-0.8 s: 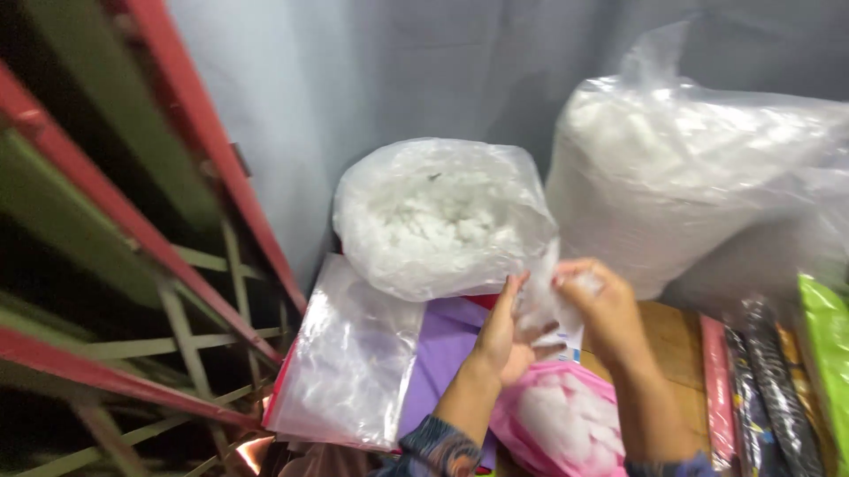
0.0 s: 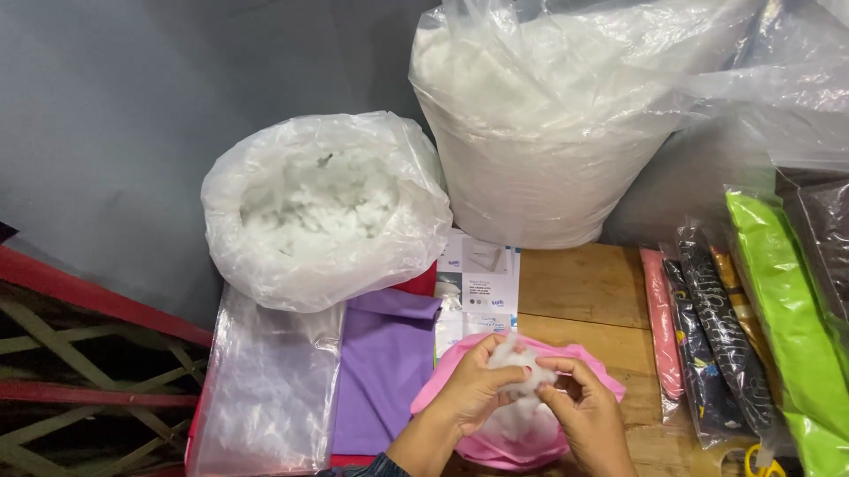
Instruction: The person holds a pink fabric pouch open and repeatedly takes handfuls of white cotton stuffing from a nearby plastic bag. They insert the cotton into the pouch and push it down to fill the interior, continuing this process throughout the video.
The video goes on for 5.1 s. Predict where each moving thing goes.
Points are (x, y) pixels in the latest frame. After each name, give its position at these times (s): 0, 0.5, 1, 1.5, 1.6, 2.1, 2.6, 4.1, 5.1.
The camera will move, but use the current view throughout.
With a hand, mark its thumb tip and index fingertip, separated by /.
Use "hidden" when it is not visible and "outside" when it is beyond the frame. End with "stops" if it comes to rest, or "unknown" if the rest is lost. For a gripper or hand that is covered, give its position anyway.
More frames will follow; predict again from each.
handful of white cotton stuffing: (520, 370) (532, 378) (531, 370) (521, 376) (517, 373) (510, 364) (474, 326) (528, 374) (542, 382)
left hand: (530, 372)/(518, 352) (529, 389)/(529, 359) (521, 379)/(513, 362) (542, 388)/(540, 372) (532, 382)/(525, 342) (517, 356)/(510, 349) (493, 335)/(490, 326) (532, 362)/(537, 359) (534, 404)/(534, 365)
right hand: (540, 389)/(538, 367) (565, 389)/(561, 366) (569, 385)/(568, 361) (544, 393)/(543, 365) (551, 388)/(559, 348) (551, 395)/(547, 365) (597, 382)/(595, 357) (552, 388)/(550, 377) (584, 389)/(578, 388)

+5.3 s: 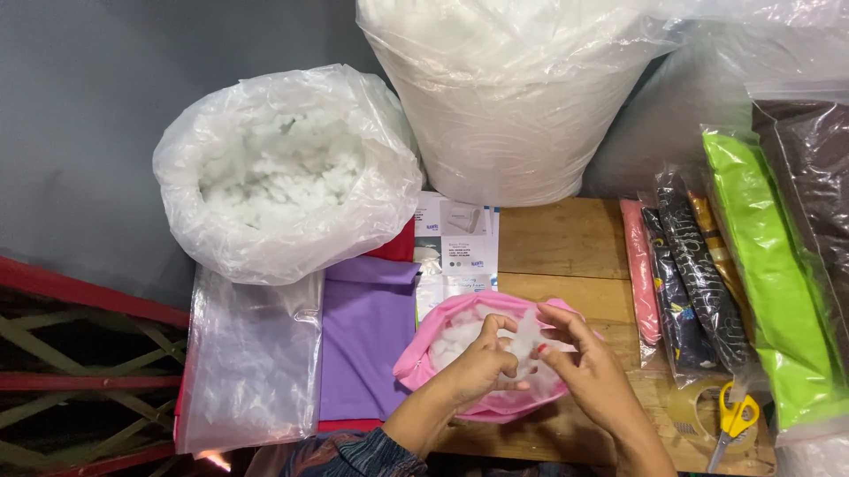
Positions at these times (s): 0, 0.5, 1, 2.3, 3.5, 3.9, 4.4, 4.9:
pink fabric pouch: (491, 359) (491, 359) (491, 359) (493, 356) (497, 358) (499, 356) (492, 362) (399, 347)
left hand: (511, 373)/(517, 330) (509, 346)/(508, 320) (484, 335)/(490, 303) (535, 368)/(537, 338) (484, 359)/(494, 349) (481, 373)/(494, 337) (429, 316)/(428, 305) (285, 209)/(274, 192)
right hand: (539, 350)/(537, 308) (571, 335)/(570, 329) (559, 361)/(551, 358) (568, 341)/(565, 338) (532, 359)/(535, 335) (521, 379)/(507, 342) (456, 336)/(450, 315) (317, 194)/(309, 163)

